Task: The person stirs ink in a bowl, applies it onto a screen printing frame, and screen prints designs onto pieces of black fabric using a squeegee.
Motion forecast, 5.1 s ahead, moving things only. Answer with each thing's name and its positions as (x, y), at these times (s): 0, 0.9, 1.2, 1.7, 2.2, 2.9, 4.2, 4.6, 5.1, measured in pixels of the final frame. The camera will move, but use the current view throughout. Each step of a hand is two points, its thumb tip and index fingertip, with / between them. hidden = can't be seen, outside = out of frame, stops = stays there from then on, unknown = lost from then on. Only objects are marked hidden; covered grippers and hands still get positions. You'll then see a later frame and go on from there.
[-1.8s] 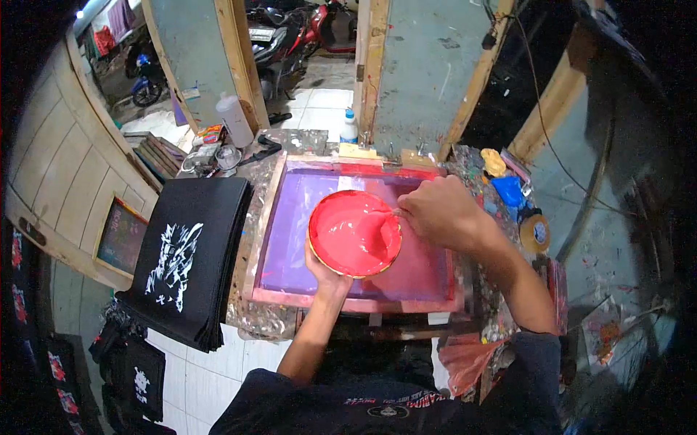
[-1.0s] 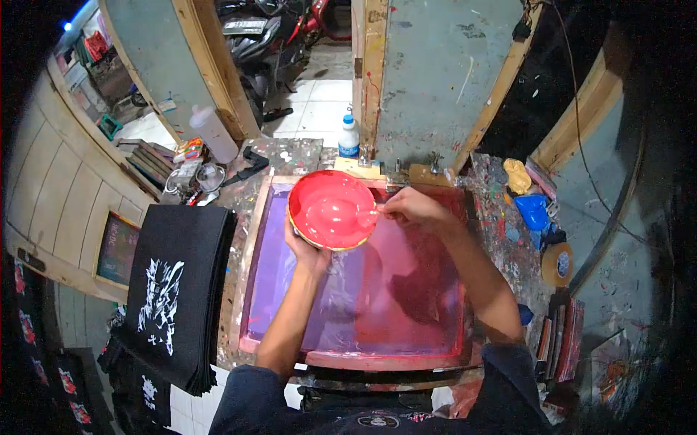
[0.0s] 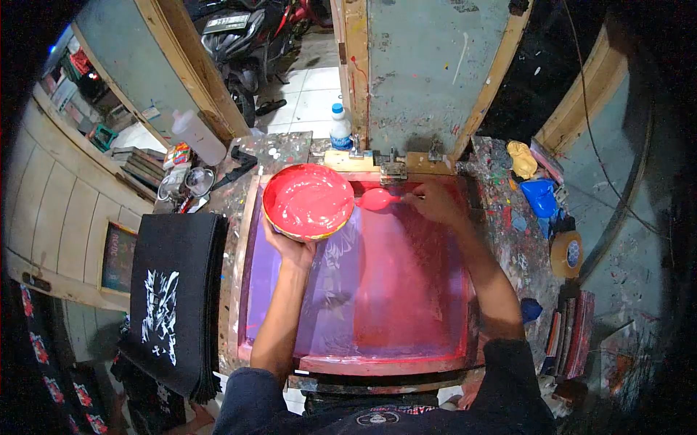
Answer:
bowl of red ink: (308, 203) (316, 206) (316, 205) (315, 206) (321, 204) (336, 201) (310, 198) (317, 197) (319, 199)
metal spoon: (390, 199) (458, 201) (456, 205) (454, 203) (424, 186) (368, 178) (396, 197) (436, 201) (459, 198)
left hand: (262, 208)/(280, 185) (268, 210)/(291, 187) (269, 209)/(291, 185) (267, 208)/(290, 184) (273, 210)/(295, 189) (286, 201)/(309, 182) (263, 207)/(286, 184) (268, 204)/(291, 181) (270, 204)/(291, 179)
right hand: (403, 198)/(411, 202) (475, 209)/(473, 206) (475, 220)/(471, 213) (466, 213)/(468, 210) (444, 187)/(445, 182) (383, 178)/(393, 171) (410, 196)/(416, 200) (449, 200)/(458, 205) (472, 201)/(475, 203)

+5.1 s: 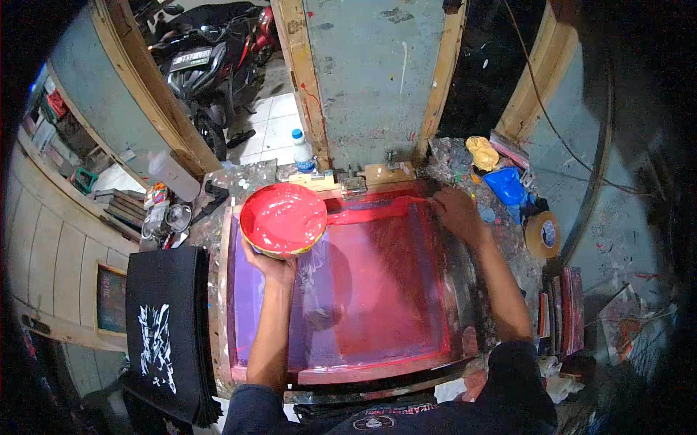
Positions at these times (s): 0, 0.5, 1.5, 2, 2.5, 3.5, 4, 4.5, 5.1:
bowl of red ink: (283, 221) (270, 226) (268, 229) (301, 218) (439, 166) (429, 138) (441, 142) (476, 161) (477, 168)
metal spoon: (416, 200) (353, 206) (374, 197) (313, 191) (489, 154) stops
crumpled clear plastic bag: hidden hidden hidden hidden (463, 153) (440, 155) (458, 143) (462, 121) (457, 134)
left hand: (240, 230)/(257, 206) (230, 237)/(246, 210) (228, 239)/(243, 212) (255, 226)/(274, 203) (386, 164)/(407, 146) (373, 132)/(390, 123) (391, 131)/(407, 126) (443, 143)/(457, 141) (449, 144)/(461, 146)
right hand: (431, 202)/(435, 203) (367, 212)/(368, 206) (387, 199)/(389, 195) (310, 188)/(324, 174) (497, 189)/(465, 186) (461, 141)/(463, 139) (469, 130)/(468, 132) (469, 106)/(471, 106) (466, 125)/(468, 126)

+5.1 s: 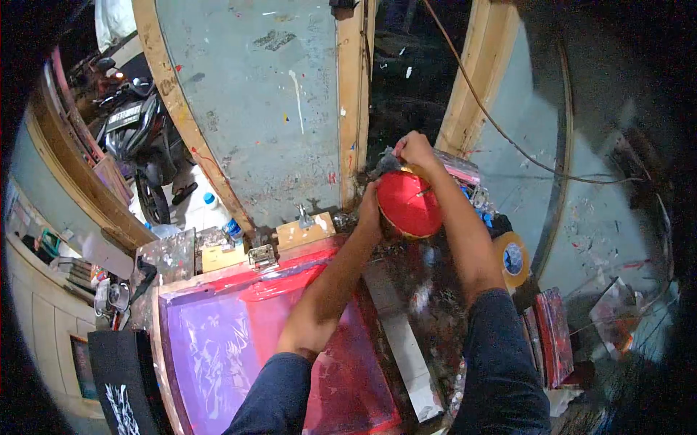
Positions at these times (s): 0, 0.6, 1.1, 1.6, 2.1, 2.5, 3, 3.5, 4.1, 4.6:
crumpled clear plastic bag: (387, 163) (376, 178) (376, 178) (376, 178) (376, 178) (380, 167) (382, 163) (383, 161) (380, 174) (379, 172)
left hand: (372, 181)/(389, 179) (369, 184)/(377, 187) (380, 187)/(384, 192) (378, 206)/(372, 207) (377, 210)/(376, 210) (374, 217)/(368, 212) (364, 205)/(361, 197) (373, 172)/(371, 172) (375, 188)/(369, 185) (372, 177)/(367, 178)
right hand: (393, 151)/(396, 152) (435, 178)/(431, 199) (425, 167)/(438, 173) (377, 161)/(380, 153) (374, 161)/(378, 158) (387, 152)/(387, 153) (386, 149)/(387, 149) (384, 142)/(384, 143) (390, 156)/(380, 153) (383, 163)/(378, 162)

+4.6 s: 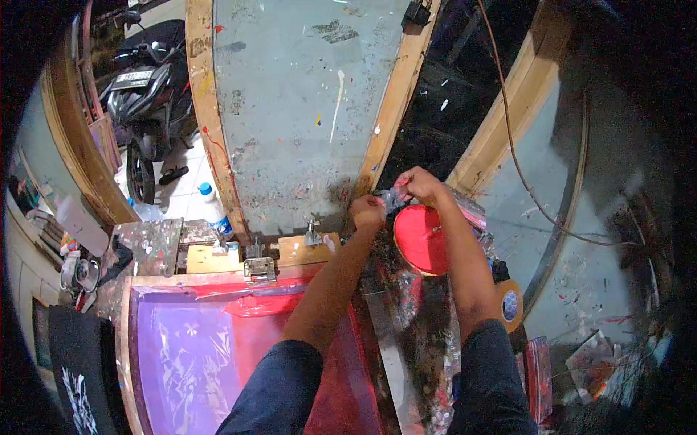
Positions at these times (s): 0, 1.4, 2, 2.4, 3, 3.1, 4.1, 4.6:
crumpled clear plastic bag: (392, 199) (383, 214) stops
left hand: (383, 202)/(377, 202) (285, 87)/(306, 50) (208, 364)/(162, 328) outside/(213, 426) outside outside/(357, 430) (494, 280)/(496, 273) (492, 285)/(493, 269)
right hand: (399, 191)/(394, 189) (439, 301)/(437, 277) outside (481, 396)/(484, 388) (483, 358)/(492, 346) (493, 319)/(500, 309) (499, 282)/(498, 278) (493, 301)/(511, 277)

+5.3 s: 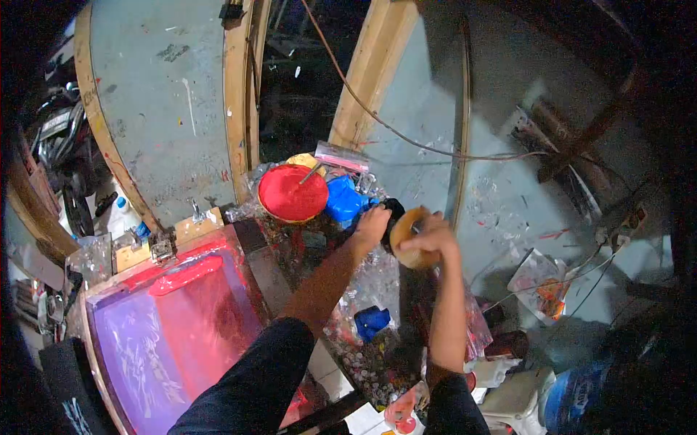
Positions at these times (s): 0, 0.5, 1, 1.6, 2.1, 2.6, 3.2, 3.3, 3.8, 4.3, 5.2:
roll of packing tape: (413, 238) (393, 242) (401, 243) (401, 243) (401, 243) (401, 243) (401, 243) (401, 243) (401, 243) (401, 243) (153, 227)
red-stained squeegee: (476, 324) (476, 324) (454, 295) (498, 335) (387, 387) (385, 349) (382, 345) (381, 340) stops
left hand: (386, 217)/(385, 217) (381, 224)/(384, 212) (294, 337)/(299, 311) outside outside outside (194, 410)/(177, 393) (219, 348)/(210, 332) (264, 187)/(267, 185) (258, 185)/(262, 187) outside/(140, 432)
right hand: (400, 250)/(427, 208) (380, 253)/(403, 218) (438, 320)/(472, 287) (485, 324)/(518, 293) (427, 358)/(377, 356) (377, 329)/(415, 313) (367, 334)/(409, 311) (368, 317)/(398, 300) (316, 180)/(306, 187) (326, 183)/(320, 195) (147, 273)/(148, 226)

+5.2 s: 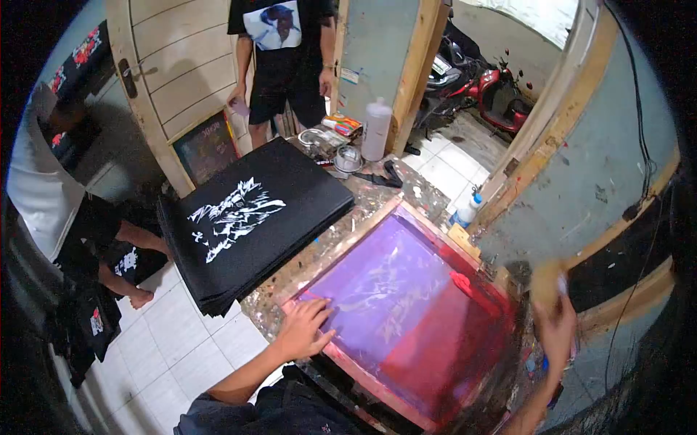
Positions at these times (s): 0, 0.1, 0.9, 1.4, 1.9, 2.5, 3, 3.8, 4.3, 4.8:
roll of packing tape: (548, 287) (497, 227) (396, 168) stops
black and blue rag: (553, 390) (553, 390) (553, 390) (553, 390) (553, 390) (561, 402) (571, 412) (581, 410) (586, 405) (568, 396)
left hand: (333, 333)/(331, 310) (334, 332)/(332, 309) (332, 328)/(328, 306) (427, 362)/(441, 332) (528, 414)/(538, 406) (558, 403)/(560, 398) (577, 403)/(576, 401) (588, 408)/(583, 408) (589, 402)/(582, 407) (540, 415)/(548, 399)
right hand: (539, 307)/(555, 289) (491, 248)/(500, 225) (397, 154)/(393, 152) (517, 337)/(478, 290) outside (579, 429)/(579, 414) (583, 427)/(588, 416) (585, 414)/(591, 408) (578, 410)/(587, 406) (568, 398)/(578, 403)

